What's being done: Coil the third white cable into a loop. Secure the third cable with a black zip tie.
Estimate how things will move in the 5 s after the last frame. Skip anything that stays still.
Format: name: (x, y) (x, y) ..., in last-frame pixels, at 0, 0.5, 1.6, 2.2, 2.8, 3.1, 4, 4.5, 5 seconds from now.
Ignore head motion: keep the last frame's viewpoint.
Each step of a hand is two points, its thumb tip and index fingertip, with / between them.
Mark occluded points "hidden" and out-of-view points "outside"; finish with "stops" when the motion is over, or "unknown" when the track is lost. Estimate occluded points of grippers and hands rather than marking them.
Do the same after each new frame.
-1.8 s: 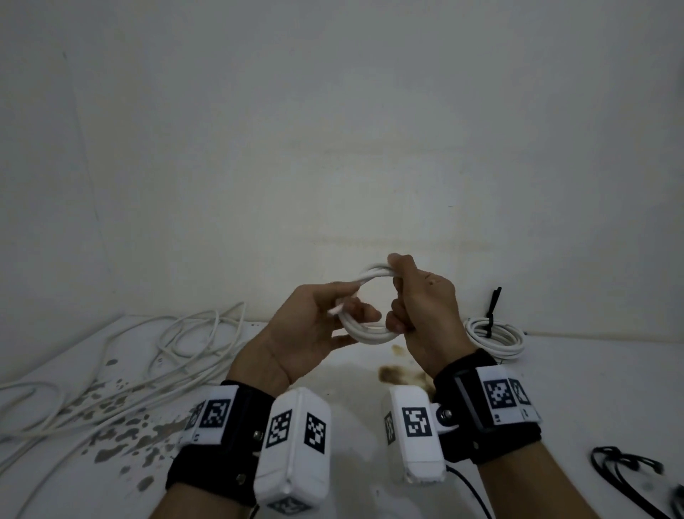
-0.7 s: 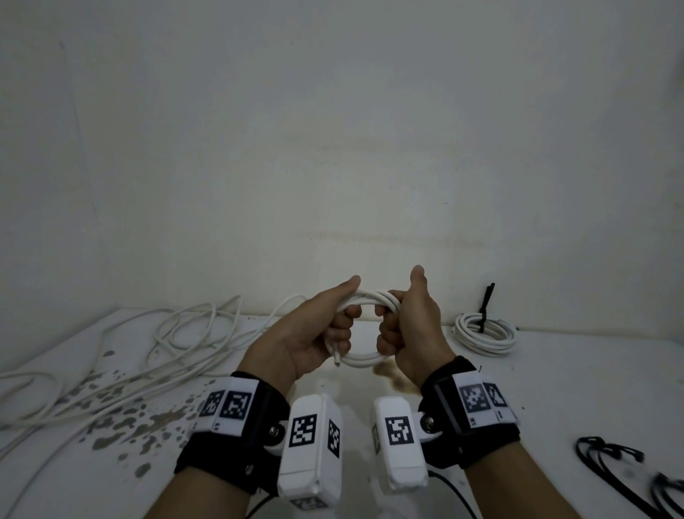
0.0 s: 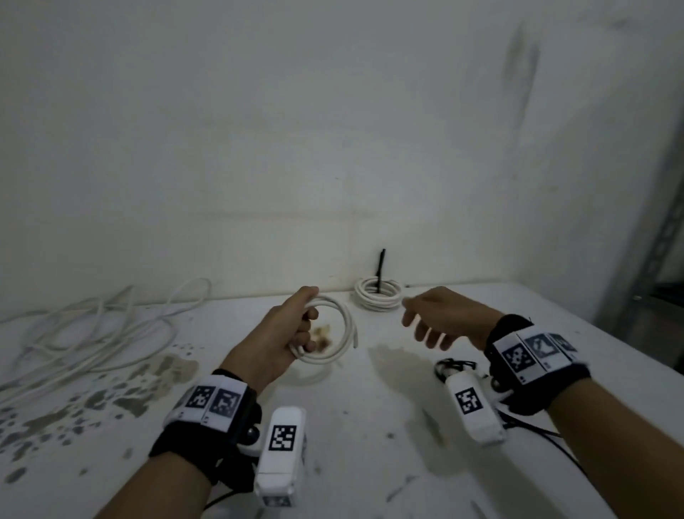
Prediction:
white cable: (325, 330) (415, 351) (426, 352) (306, 327) (272, 315) (272, 306) (272, 293) (265, 306) (270, 302)
black zip tie: hidden (474, 382) (460, 335) (309, 284) (282, 273) (286, 279) (282, 274) (288, 279) (294, 275)
left hand: (318, 288)/(310, 315) (401, 309)/(418, 333) (411, 312)/(416, 330) (292, 281)/(299, 307) (278, 287)/(283, 284) (285, 289)/(293, 289) (288, 291)/(295, 298) (280, 283)/(286, 291) (285, 273)/(293, 285)
right hand: (400, 295)/(400, 324) (471, 365)/(500, 369) (452, 309)/(458, 320) (314, 307)/(319, 303) (278, 285)/(284, 284) (294, 277)/(292, 267) (293, 267)/(286, 263) (264, 304)/(273, 266) (277, 283)/(282, 268)

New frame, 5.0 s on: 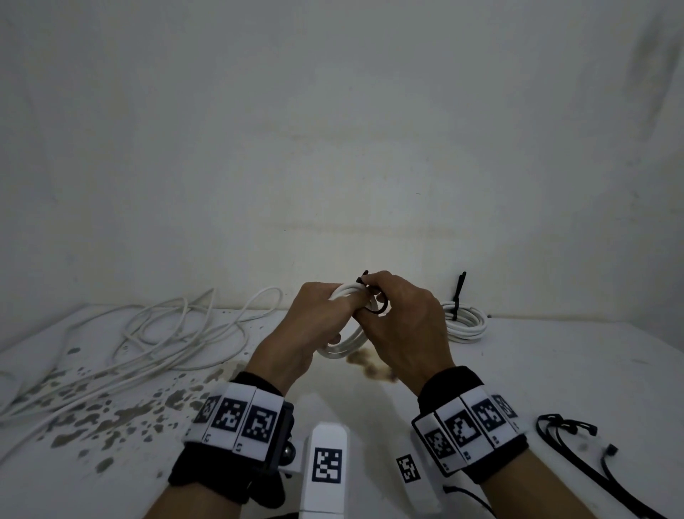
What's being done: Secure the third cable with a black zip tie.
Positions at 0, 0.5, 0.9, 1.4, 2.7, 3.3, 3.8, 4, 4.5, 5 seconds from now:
white cable: (346, 321) (349, 322) (355, 332) (348, 330) (362, 336) (355, 315) (357, 312) (355, 310) (352, 312) (381, 333)
black zip tie: (373, 293) (366, 298) (371, 290) (358, 285) (386, 278) (364, 278) (365, 276) (363, 273) (358, 277) (388, 306)
left hand: (364, 291)/(372, 305) (364, 288)/(370, 300) (364, 292)/(370, 303) (349, 287)/(352, 296) (367, 293)/(374, 301) (348, 269)/(366, 282) (347, 268)/(363, 269) (340, 265)/(356, 271) (345, 295)/(342, 293) (362, 331)/(371, 337)
right hand: (354, 300)/(360, 285) (361, 273)/(354, 271) (379, 270)/(379, 272) (372, 265)/(373, 274) (397, 231)/(400, 240) (363, 287)/(361, 269) (366, 276)/(365, 265) (368, 278)/(379, 265) (374, 311)/(370, 301) (401, 334)/(411, 329)

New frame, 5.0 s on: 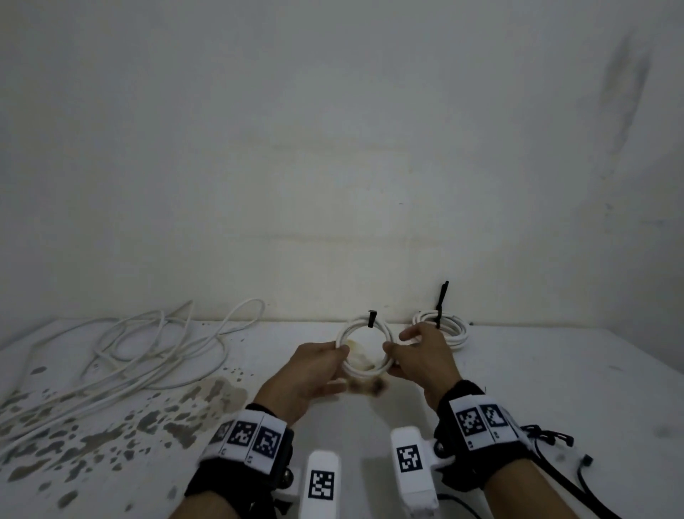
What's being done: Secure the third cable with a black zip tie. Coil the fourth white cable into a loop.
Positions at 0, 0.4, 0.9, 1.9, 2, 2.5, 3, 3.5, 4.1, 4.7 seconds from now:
white cable: (364, 347) (376, 334) (381, 331) (371, 335) stops
black zip tie: (372, 318) (379, 308) (386, 307) stops
white cable: hidden hidden hidden hidden hidden outside outside (63, 129) (117, 49) (284, 194)
left hand: (345, 345)/(354, 351) (355, 340)/(357, 343) (368, 333)/(362, 343) (207, 317)/(206, 323) (163, 327)/(163, 334) outside outside/(2, 428) (33, 277)/(19, 337) (25, 126)/(27, 145) (185, 266)/(169, 278)
right hand: (385, 347)/(395, 342) (390, 343)/(393, 352) (398, 335)/(396, 337) (242, 365)/(243, 366) (213, 373)/(213, 376) (38, 456)/(22, 419) (19, 267)/(47, 265) (170, 43)/(176, 65) (202, 214)/(239, 198) (197, 243)/(187, 234)

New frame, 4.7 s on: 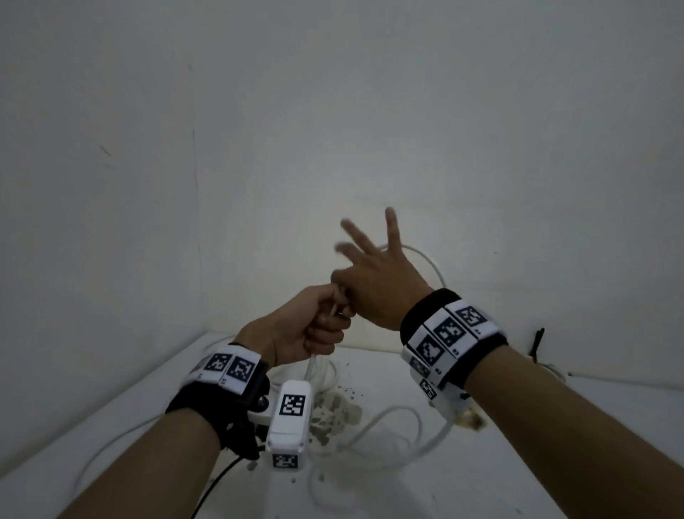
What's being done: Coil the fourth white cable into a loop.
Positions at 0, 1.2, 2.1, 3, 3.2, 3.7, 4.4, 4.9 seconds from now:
white cable: (425, 259) (407, 328) (395, 354) (395, 330) (437, 357) (437, 342) (389, 311) (376, 325)
left hand: (347, 305)/(342, 314) (337, 320)/(355, 311) (370, 306)/(357, 286) (420, 319)/(432, 353) (437, 338)/(438, 374) (425, 324)/(401, 352) (339, 297)/(329, 312) (326, 302)/(319, 313)
right hand: (349, 288)/(339, 280) (448, 336)/(460, 362) (422, 389)/(403, 385) (427, 390)/(415, 389) (430, 378)/(441, 367) (463, 343)/(466, 355) (442, 342)/(446, 378) (418, 360)/(431, 386)

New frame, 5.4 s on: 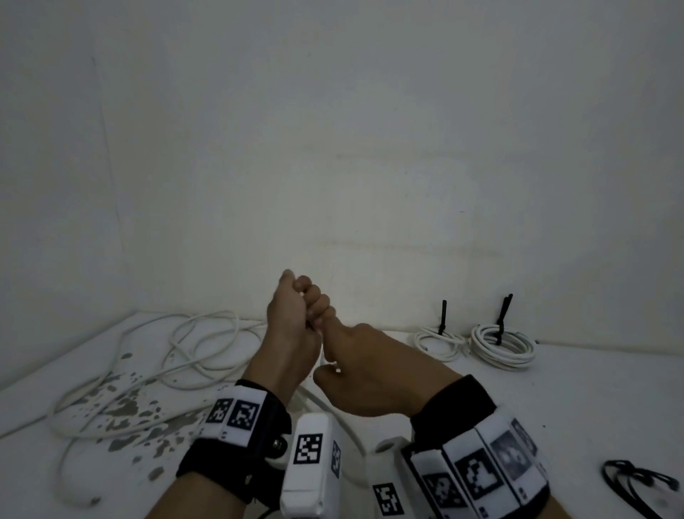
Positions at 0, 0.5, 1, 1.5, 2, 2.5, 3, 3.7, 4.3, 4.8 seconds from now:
white cable: (324, 405) (358, 317) (355, 314) (360, 314) (353, 313) (330, 297) (314, 284) (349, 322) (346, 312) (318, 280)
left hand: (294, 270)/(300, 290) (355, 285)/(359, 323) (345, 289)/(339, 325) (342, 283)/(323, 311) (336, 283)/(313, 305) (310, 278)/(317, 294) (281, 259)/(268, 284) (346, 289)/(324, 319) (340, 284)/(320, 311) (273, 256)/(257, 283)
right hand: (315, 365)/(329, 361) (349, 320)/(386, 294) (371, 302)/(371, 316) (370, 268)/(369, 285) (371, 259)/(371, 278) (357, 266)/(361, 295) (360, 370)/(359, 353) (388, 272)/(381, 287) (400, 261)/(399, 278) (394, 281)/(402, 296)

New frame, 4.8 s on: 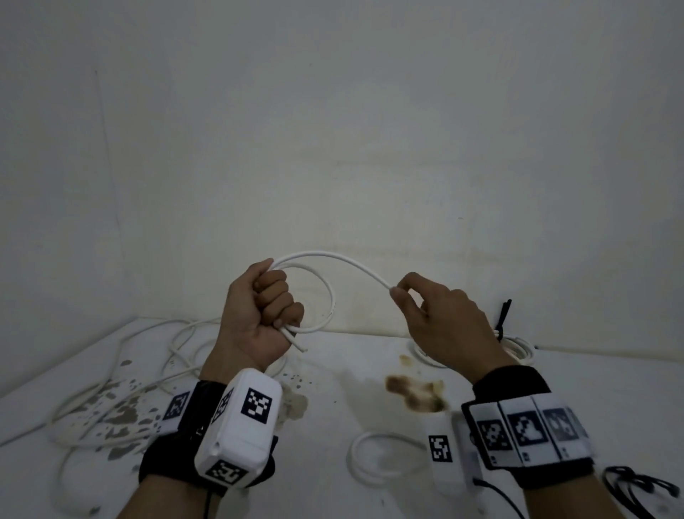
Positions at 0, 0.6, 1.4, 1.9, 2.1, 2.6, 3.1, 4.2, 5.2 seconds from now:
white cable: (318, 287) (306, 301) (349, 334) (363, 337) (368, 339) (348, 302) (328, 301) (336, 311) (329, 311)
left hand: (275, 263)/(258, 290) (262, 273)/(262, 292) (358, 301)/(349, 334) (349, 287)/(324, 322) (352, 285)/(329, 321) (310, 259)/(291, 288) (289, 257)/(275, 286) (338, 307)/(328, 332) (335, 314)/(323, 338)
right hand: (394, 288)/(402, 302) (357, 357)/(352, 341) (340, 329)/(382, 312) (389, 286)/(394, 307) (392, 269)/(400, 292) (399, 282)/(393, 307) (363, 306)/(358, 334) (366, 253)/(365, 283) (360, 242)/(356, 272)

